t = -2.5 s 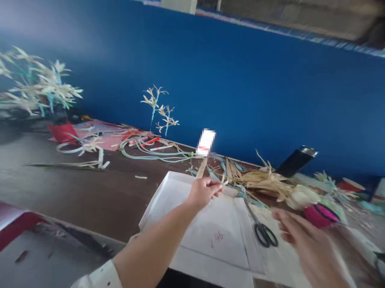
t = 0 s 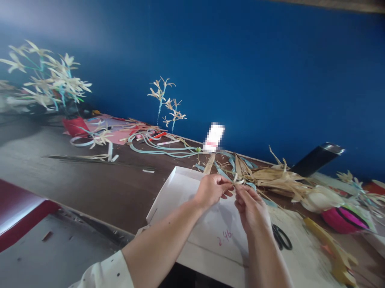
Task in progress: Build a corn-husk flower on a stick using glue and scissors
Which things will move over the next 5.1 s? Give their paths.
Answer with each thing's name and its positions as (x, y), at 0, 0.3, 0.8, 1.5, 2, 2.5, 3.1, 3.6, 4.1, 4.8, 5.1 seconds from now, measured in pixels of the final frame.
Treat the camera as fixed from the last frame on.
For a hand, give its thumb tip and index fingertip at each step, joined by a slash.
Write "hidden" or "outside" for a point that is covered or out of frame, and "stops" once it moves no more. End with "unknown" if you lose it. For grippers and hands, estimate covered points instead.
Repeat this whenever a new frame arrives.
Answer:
right hand: (238, 185)/(237, 189) (237, 185)/(237, 187) (236, 186)/(235, 187) (236, 186)/(235, 186) (242, 187)/(242, 181) stops

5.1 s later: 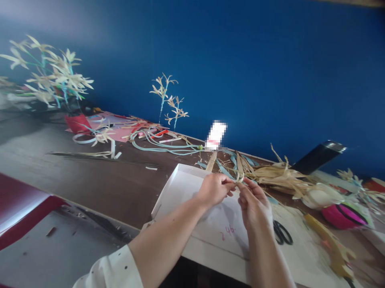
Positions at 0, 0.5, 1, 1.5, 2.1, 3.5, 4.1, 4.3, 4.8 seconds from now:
corn-husk flower on a thin stick: (238, 182) (236, 181) (236, 182) (235, 179) (235, 179) (228, 173) (232, 174) stops
left hand: (238, 185)/(236, 188) (234, 184)/(233, 188) (231, 184)/(231, 188) (230, 183)/(232, 188) (232, 183)/(234, 188) (230, 174)/(229, 176) (233, 177)/(231, 177) (235, 178)/(232, 174) (236, 179)/(230, 170)
right hand: (240, 183)/(243, 178) (238, 183)/(241, 178) (239, 184)/(241, 178) (235, 182)/(242, 177) (236, 181)/(242, 177) (226, 187)/(226, 183) (230, 183)/(227, 186) (232, 183)/(229, 184) (234, 184)/(231, 186)

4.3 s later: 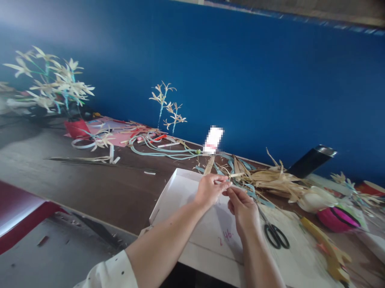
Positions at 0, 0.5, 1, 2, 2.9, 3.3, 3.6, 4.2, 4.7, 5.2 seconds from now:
corn-husk flower on a thin stick: (230, 178) (231, 178) (230, 178) (229, 178) (229, 178) (229, 178) (230, 178) (234, 184) (236, 187) (236, 187)
left hand: (231, 182)/(229, 178) (232, 183)/(226, 174) (229, 179)/(229, 177) (230, 179)/(228, 180) (232, 180)/(228, 181) (230, 181)/(227, 181) (231, 181)/(229, 181) (233, 187)/(232, 188) (234, 192)/(235, 192) (237, 192)/(236, 193)
right hand: (229, 187)/(226, 188) (230, 188)/(228, 190) (228, 189)/(226, 190) (227, 190)/(224, 192) (227, 190)/(224, 193) (226, 190)/(224, 192) (227, 190)/(224, 194) (241, 189)/(238, 184) (239, 189)/(238, 190) (239, 189)/(238, 190)

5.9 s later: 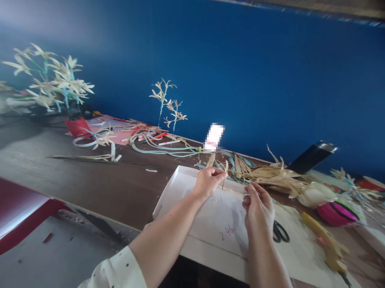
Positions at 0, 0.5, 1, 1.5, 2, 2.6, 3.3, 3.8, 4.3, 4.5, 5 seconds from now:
corn-husk flower on a thin stick: (225, 174) (224, 175) (226, 175) (225, 174) (225, 173) (226, 174) (230, 178) (231, 178) stops
small corn-husk petal: (235, 192) (235, 192) (227, 190) (234, 184) (231, 179) (233, 179) (235, 179) (234, 178) (237, 178) stops
left hand: (227, 175)/(225, 176) (225, 175)/(224, 177) (227, 176)/(226, 177) (226, 175)/(225, 176) (226, 175)/(224, 176) (228, 177)/(226, 178) (233, 178)/(229, 180) (233, 178)/(229, 180) (235, 181)/(230, 182) stops
right hand: (249, 183)/(251, 182) (243, 187)/(243, 186) (235, 190)/(232, 193) (236, 183)/(236, 184) (234, 176)/(234, 177) (237, 178)/(237, 177) (236, 178)/(237, 178) (235, 181)/(234, 174) (238, 179)/(240, 179) stops

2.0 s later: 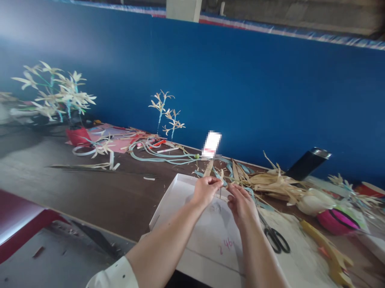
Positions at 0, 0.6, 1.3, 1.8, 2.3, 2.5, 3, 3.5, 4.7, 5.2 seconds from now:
corn-husk flower on a thin stick: (221, 181) (223, 182) (226, 185) stops
yellow hot glue gun: (325, 248) (325, 248) (325, 248) (325, 248) (325, 248) (325, 248) (325, 248) (325, 248) (325, 248) (308, 239)
left hand: (223, 182)/(221, 184) (224, 184)/(222, 185) (230, 186)/(225, 187) (229, 186)/(225, 188) (232, 189)/(227, 190) (231, 189)/(227, 189) (230, 190)/(228, 189) (231, 189)/(228, 189) (228, 188)/(225, 189) (229, 191)/(226, 191)

